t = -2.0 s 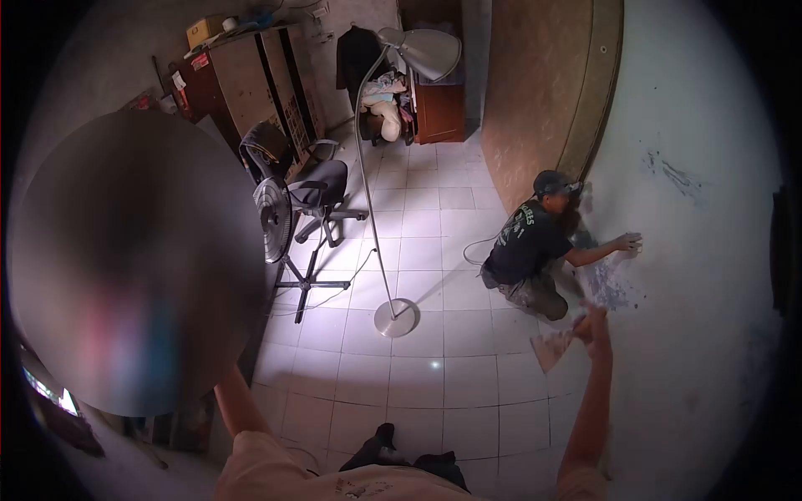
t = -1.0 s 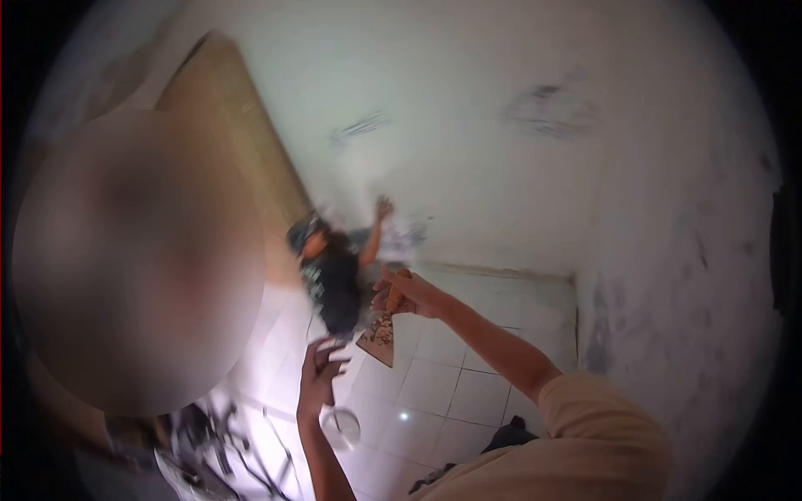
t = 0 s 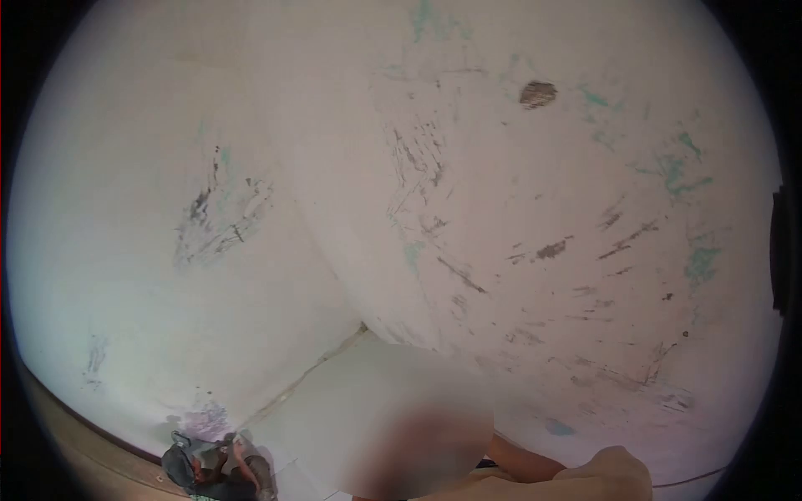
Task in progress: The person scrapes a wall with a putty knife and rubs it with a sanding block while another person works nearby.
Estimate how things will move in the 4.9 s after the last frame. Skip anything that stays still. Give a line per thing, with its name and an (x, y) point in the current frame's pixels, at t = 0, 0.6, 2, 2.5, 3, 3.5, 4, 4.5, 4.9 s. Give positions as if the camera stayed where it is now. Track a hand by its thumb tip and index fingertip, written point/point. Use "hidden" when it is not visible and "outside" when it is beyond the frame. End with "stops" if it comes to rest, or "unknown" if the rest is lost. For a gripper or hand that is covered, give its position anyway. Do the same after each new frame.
putty knife with wooden handle: (462, 383) (412, 239) (398, 217) (298, 267) (426, 386) outside outside hidden hidden
brown sanding block: hidden hidden (319, 371) (323, 348) (381, 385) (456, 462) outside outside outside
left hand: (430, 434)/(436, 415) (343, 395)/(355, 381) (333, 366)/(347, 356) (337, 340)/(354, 325) (396, 379)/(399, 376) (474, 460)/(476, 460) outside outside outside
right hand: (441, 426)/(442, 429) (399, 285)/(415, 253) (384, 237)/(415, 215) (314, 282)/(311, 270) (420, 392)/(417, 397) outside outside unknown

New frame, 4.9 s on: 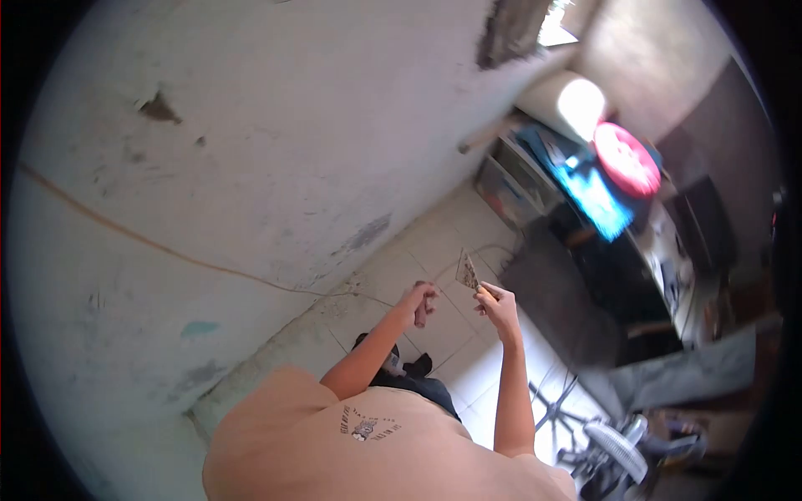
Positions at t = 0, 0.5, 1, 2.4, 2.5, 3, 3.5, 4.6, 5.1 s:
putty knife with wooden handle: (471, 277) (409, 207) (332, 245) (362, 215) (373, 195) (369, 191) hidden (210, 418) (107, 407)
brown sanding block: (421, 313) (340, 290) (317, 335) (390, 372) (390, 374) (390, 372) (380, 373) (285, 482) (218, 484)
left hand: (429, 288)/(430, 285) (329, 265)/(331, 266) (293, 321)/(298, 322) (369, 369)/(364, 369) (368, 370)/(362, 370) (367, 368)/(362, 369) (355, 376)/(352, 375) (267, 482)/(268, 480) (204, 481)/(205, 481)
right hand: (479, 294)/(479, 284) (416, 190)/(420, 186) (310, 209)/(319, 224) (371, 270)/(370, 253) (389, 247)/(386, 228) (372, 247)/(374, 227) (448, 261)/(459, 248) (212, 431)/(217, 416) (113, 427)/(117, 418)

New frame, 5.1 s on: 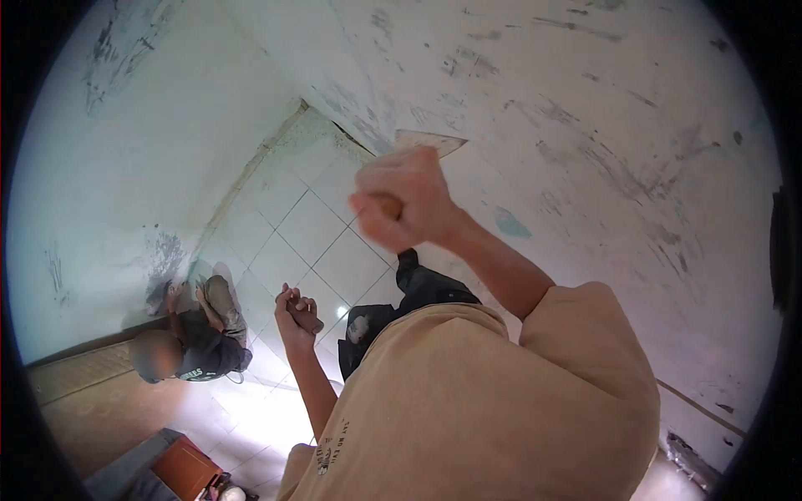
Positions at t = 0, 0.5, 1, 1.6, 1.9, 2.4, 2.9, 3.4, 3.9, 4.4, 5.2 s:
putty knife with wooden handle: (416, 157) (439, 144) (430, 149) (434, 151) (396, 225) (368, 221) (268, 131) (302, 138) (395, 224) (411, 231) (404, 213)
brown sanding block: (305, 318) (299, 279) (301, 279) (305, 279) (305, 278) (281, 270) (168, 323) (211, 309) (317, 264) (324, 240) (327, 268)
left hand: (290, 290)/(288, 285) (289, 247)/(289, 241) (293, 248)/(293, 244) (290, 247)/(289, 243) (290, 247)/(288, 241) (274, 249)/(271, 240) (153, 309)/(132, 300) (192, 298)/(180, 296) (313, 244)/(308, 222) (321, 219)/(319, 197) (313, 251)/(307, 246)
right hand: (363, 187)/(395, 192) (377, 167)/(400, 174) (376, 172)/(394, 177) (413, 146)/(429, 168) (375, 228)/(399, 237) (327, 224)/(328, 225) (246, 75)/(244, 65) (276, 107)/(275, 97) (356, 191)/(362, 204) (372, 207)/(378, 217) (387, 218)/(394, 215)

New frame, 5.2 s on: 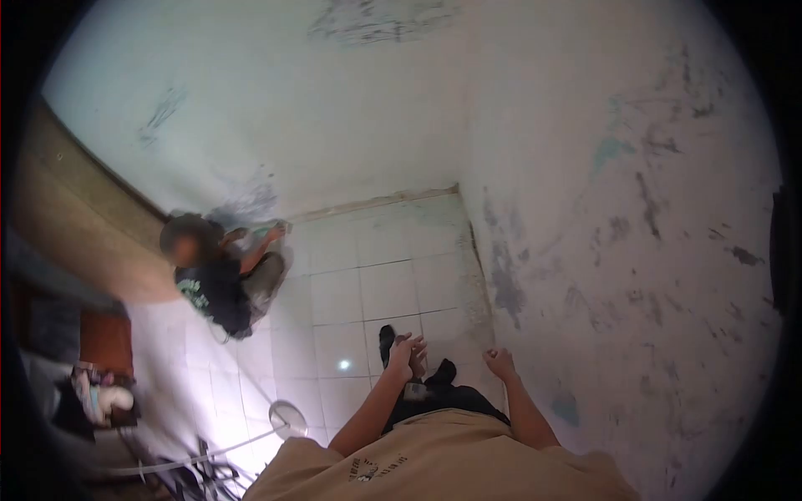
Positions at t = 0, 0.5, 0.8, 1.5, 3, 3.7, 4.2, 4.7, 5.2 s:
putty knife with wooden handle: (497, 358) (509, 408) (436, 316) hidden (329, 25) (308, 15) (292, 25) (291, 28) (279, 27)
brown sanding block: (416, 363) (417, 341) (352, 314) (309, 258) (308, 158) (298, 141) (294, 131) (288, 132) (278, 134)
left hand: (417, 343)/(411, 332) (428, 321)/(426, 308) (356, 296)/(354, 285) (315, 240)/(314, 234) (309, 145)/(306, 146) (299, 127)/(298, 129) (297, 119)/(297, 120) (291, 119)/(292, 120) (280, 123)/(281, 123)
right hand: (483, 354)/(488, 353) (480, 400)/(486, 397) (424, 311)/(431, 320) (449, 254)/(455, 271) (335, 15)/(339, 28) (310, 13)/(318, 23) (289, 28)/(301, 36) (286, 30)/(299, 37) (280, 25)/(289, 31)

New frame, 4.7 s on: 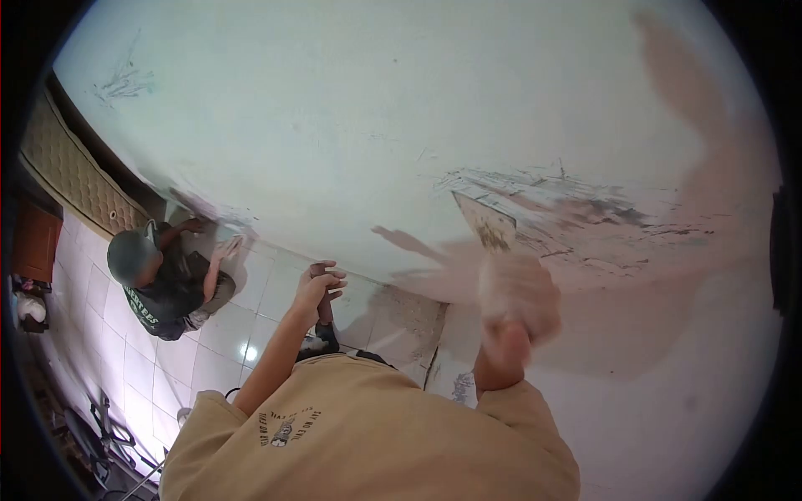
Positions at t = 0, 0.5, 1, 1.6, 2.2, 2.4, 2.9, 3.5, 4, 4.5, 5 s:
putty knife with wooden handle: (495, 237) (481, 227) (444, 203) (294, 223) (67, 90) (97, 109) (104, 119) (119, 117) (124, 100) (112, 82) (110, 115)
brown sanding block: (322, 298) (303, 287) (283, 280) (247, 327) (215, 323) (183, 311) (183, 314) (181, 303) (177, 288) stops
left hand: (334, 278)/(334, 263) (313, 269)/(312, 253) (292, 261)/(291, 246) (243, 301)/(235, 290) (207, 299)/(198, 292) (176, 289)/(168, 283) (173, 293)/(167, 290) (174, 282)/(166, 277) (173, 267)/(164, 261) stops
right hand: (490, 278)/(487, 281) (503, 288)/(498, 296) (457, 220)/(455, 251) (229, 237)/(252, 240) unknown

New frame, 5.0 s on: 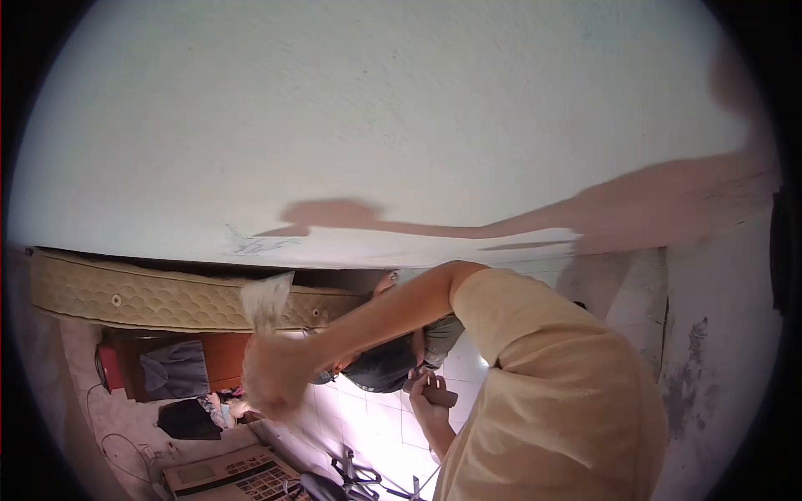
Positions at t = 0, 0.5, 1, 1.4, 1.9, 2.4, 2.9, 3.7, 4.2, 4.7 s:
putty knife with wooden handle: (266, 316) (251, 284) (273, 307) (248, 291) (265, 283) (261, 270) (306, 296) (419, 347) (441, 367) (328, 301)
brown sanding block: (436, 395) (437, 395) (440, 396) (435, 396) (433, 402) (434, 401) (428, 399) (459, 353) (547, 363) (584, 276)
left hand: (426, 382)/(411, 374) (427, 378)/(412, 370) (428, 379)/(414, 373) (423, 381)/(410, 374) (420, 388)/(407, 383) (423, 387)/(410, 382) (414, 385)/(401, 380) (440, 337)/(430, 322) (448, 360)/(429, 363) (335, 309)/(323, 294)
right hand: (269, 414)/(276, 392) (240, 405)/(251, 385) (276, 385)/(281, 371) (236, 361)/(248, 349) (239, 331)/(252, 327) (225, 311)/(240, 312) (265, 332)/(278, 328) (467, 352)/(461, 325) (562, 368)/(556, 365) (589, 276)/(586, 281)

